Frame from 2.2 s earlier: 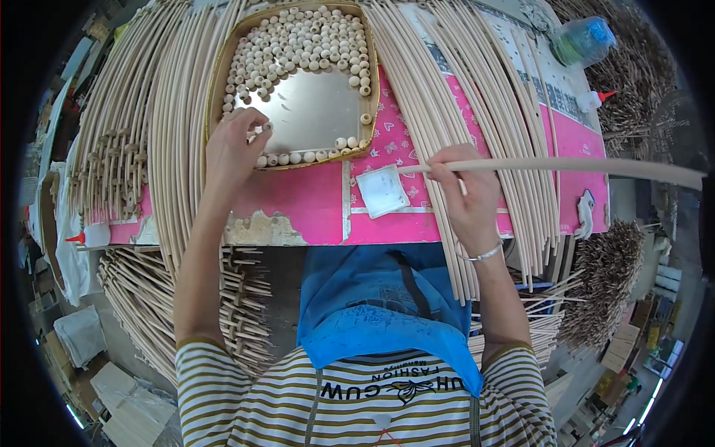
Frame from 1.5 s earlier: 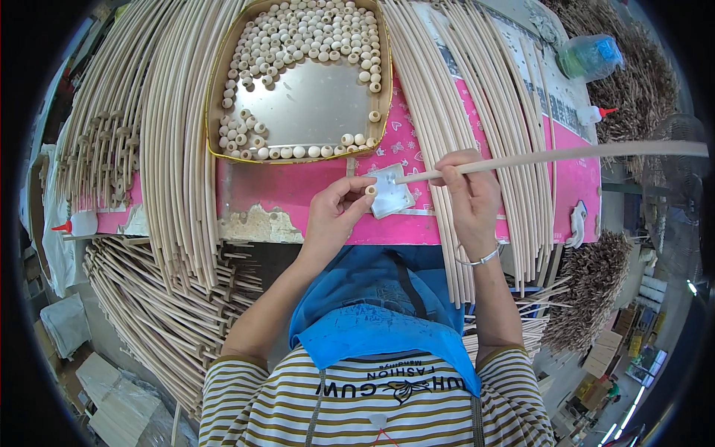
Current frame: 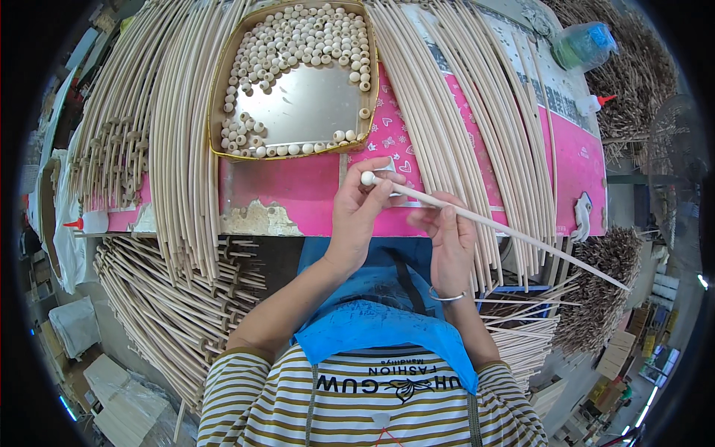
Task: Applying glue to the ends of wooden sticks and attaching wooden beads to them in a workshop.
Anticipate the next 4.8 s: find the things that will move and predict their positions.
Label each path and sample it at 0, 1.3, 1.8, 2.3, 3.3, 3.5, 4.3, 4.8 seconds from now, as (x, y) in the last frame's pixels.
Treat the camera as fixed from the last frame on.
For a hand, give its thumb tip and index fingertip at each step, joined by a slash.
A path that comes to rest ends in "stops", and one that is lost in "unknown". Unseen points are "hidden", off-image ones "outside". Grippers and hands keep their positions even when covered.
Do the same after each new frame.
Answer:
long wooden stick: (497, 227) (543, 334) hidden hidden hidden hidden hidden hidden
bunch of three bead-tipped wooden sticks: hidden hidden (536, 314) (530, 306) (541, 329) (544, 330) (538, 267) (555, 275)
left hand: (389, 182)/(391, 161) (433, 195)/(443, 178) (390, 204)/(399, 186) (426, 174)/(425, 156) (541, 220)/(541, 209) (548, 229)/(549, 218) (608, 236)/(624, 208) (612, 232)/(624, 221)
right hand: (452, 211)/(433, 202) (513, 344)/(514, 346) (512, 308)/(513, 307) (513, 299)/(521, 313) (525, 328)/(528, 326) (527, 331)/(532, 328) (513, 305)/(513, 295) (504, 301)/(504, 290)

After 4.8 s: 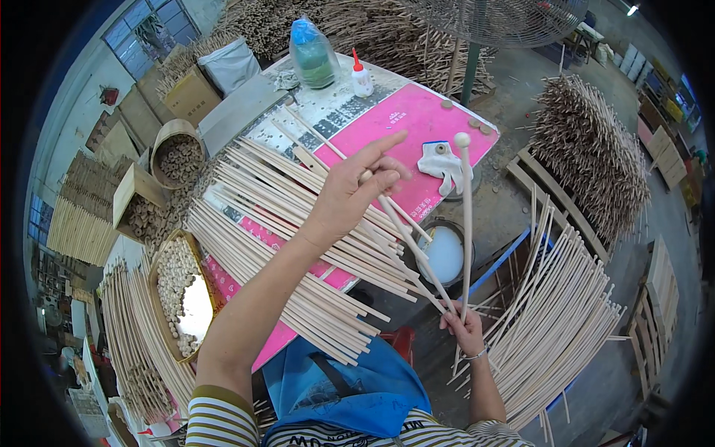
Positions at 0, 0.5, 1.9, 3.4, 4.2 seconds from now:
bunch of three bead-tipped wooden sticks: (436, 259) (443, 251) (521, 282) hidden hidden
long wooden stick: hidden hidden hidden (276, 201) (266, 178)
left hand: (391, 175)/(400, 142) (320, 137)/(331, 124) (279, 275)/(283, 258) (190, 307)/(186, 307) (222, 352)/(226, 343)
right hand: (447, 313)/(442, 303) (453, 304)/(443, 295) (497, 296)/(527, 286) (339, 244)/(340, 242) (265, 239)/(270, 237)

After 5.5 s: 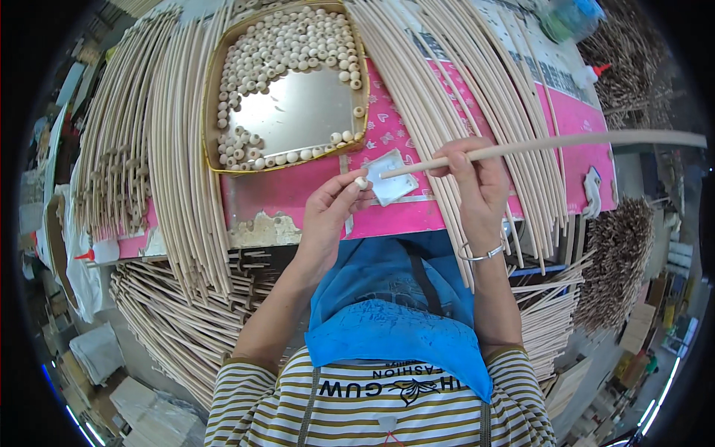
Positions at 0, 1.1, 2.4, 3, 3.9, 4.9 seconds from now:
long wooden stick: (525, 145) (518, 193) (585, 278) hidden hidden hidden
long wooden stick: hidden hidden hidden hidden (517, 117) (532, 156)
left hand: (356, 183)/(365, 172) (364, 187)/(379, 177) (544, 178)/(538, 140) (388, 183)/(399, 172) (278, 87)/(280, 80) (387, 181)/(388, 171)
right hand: (455, 153)/(448, 151) (465, 189)/(455, 186) (532, 319)/(530, 312) (532, 237)/(534, 230) (433, 154)/(433, 152) (466, 157)/(456, 152)

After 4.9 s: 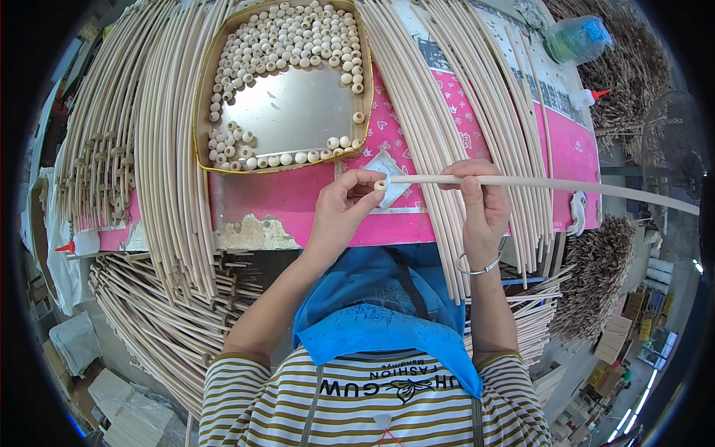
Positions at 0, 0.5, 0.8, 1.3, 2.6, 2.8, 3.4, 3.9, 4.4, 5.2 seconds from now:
long wooden stick: (531, 182) (524, 209) (528, 210) (456, 231) hidden hidden hidden hidden hidden hidden
round wooden bead: (380, 186) (376, 191) (376, 195) (355, 152) hidden hidden hidden hidden hidden hidden
long wooden stick: hidden hidden hidden hidden hidden hidden (508, 125) (521, 117) (528, 143) (538, 189)
round wooden bead: hidden hidden hidden hidden hidden hidden hidden (316, 92) (363, 188) (380, 183)
left hand: (380, 192)/(382, 181) (378, 198)/(382, 183) (376, 199)/(386, 183) (370, 157)/(370, 131) (407, 223)/(417, 206) (387, 213)/(397, 194) (273, 78)/(273, 64) (310, 100)/(310, 90) (365, 196)/(366, 182) (380, 188)/(382, 177)
right hand: (466, 177)/(456, 171) (449, 200)/(439, 193) (463, 202)/(449, 196) (465, 260)/(462, 244) (547, 288)/(554, 282) (489, 228)/(492, 224) (512, 236)/(505, 241) (416, 163)/(417, 159) unknown

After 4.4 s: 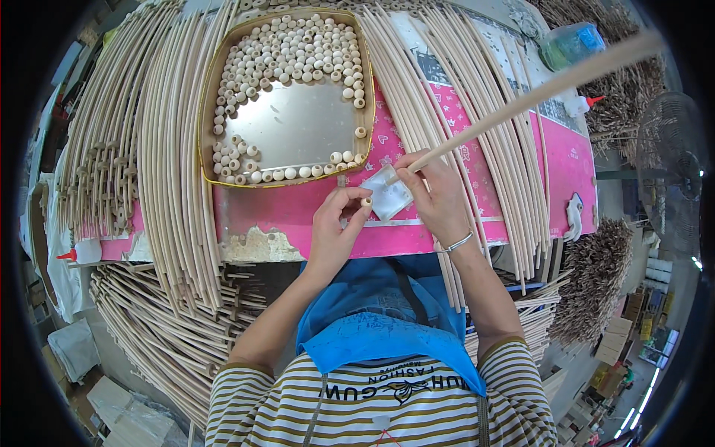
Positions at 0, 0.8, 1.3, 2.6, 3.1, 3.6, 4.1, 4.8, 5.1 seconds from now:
long wooden stick: (525, 155) (534, 200) (509, 125) (527, 214) (522, 248) (475, 239) (475, 272) hidden hidden
round wooden bead: (365, 201) (382, 196) (374, 198) (379, 204) (387, 191) (366, 162) (402, 116) hidden hidden
left hand: (367, 208)/(368, 195) (382, 201)/(384, 190) (374, 203)/(375, 193) (376, 206)/(382, 195) (388, 195)/(394, 176) (379, 171)/(373, 141) (409, 96)/(419, 81) (421, 229)/(430, 211) (367, 199)/(376, 179)

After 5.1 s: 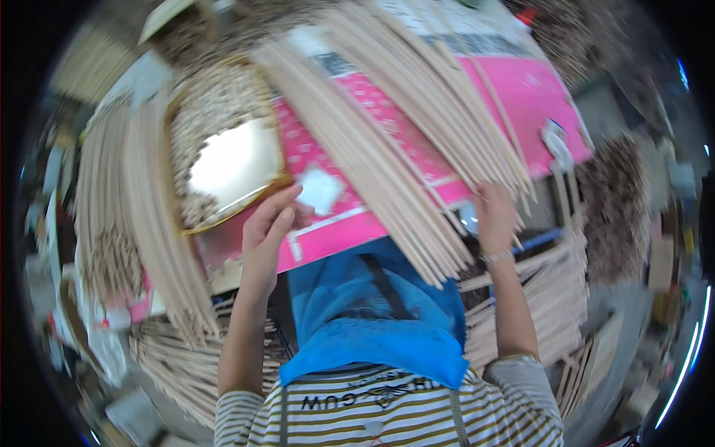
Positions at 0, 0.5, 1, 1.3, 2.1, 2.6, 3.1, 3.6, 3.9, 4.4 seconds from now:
long wooden stick: hidden (477, 57) (390, 78) (355, 81) (394, 89) (421, 118) (444, 144) (449, 195) (428, 194) (425, 233)
round wooden bead: hidden hidden (249, 163) (305, 211) (308, 203) (316, 198) (317, 205) (291, 188) (228, 181) (272, 108)
left hand: (290, 209)/(298, 188) (210, 145)/(206, 136) (243, 166)/(246, 156) (307, 216)/(308, 203) (307, 204)/(308, 194) (310, 201)/(317, 191) (311, 206)/(318, 193) (296, 182)/(302, 166) (226, 175)/(229, 151) (276, 98)/(291, 75)
right hand: (479, 198)/(483, 191) (460, 156)/(455, 149) (320, 162)/(323, 160) (309, 171)/(314, 168) (333, 154)/(335, 156) (350, 158)/(345, 160) (355, 179)/(349, 180) (385, 224)/(380, 213) (490, 235)/(511, 205) (485, 277)/(485, 269)

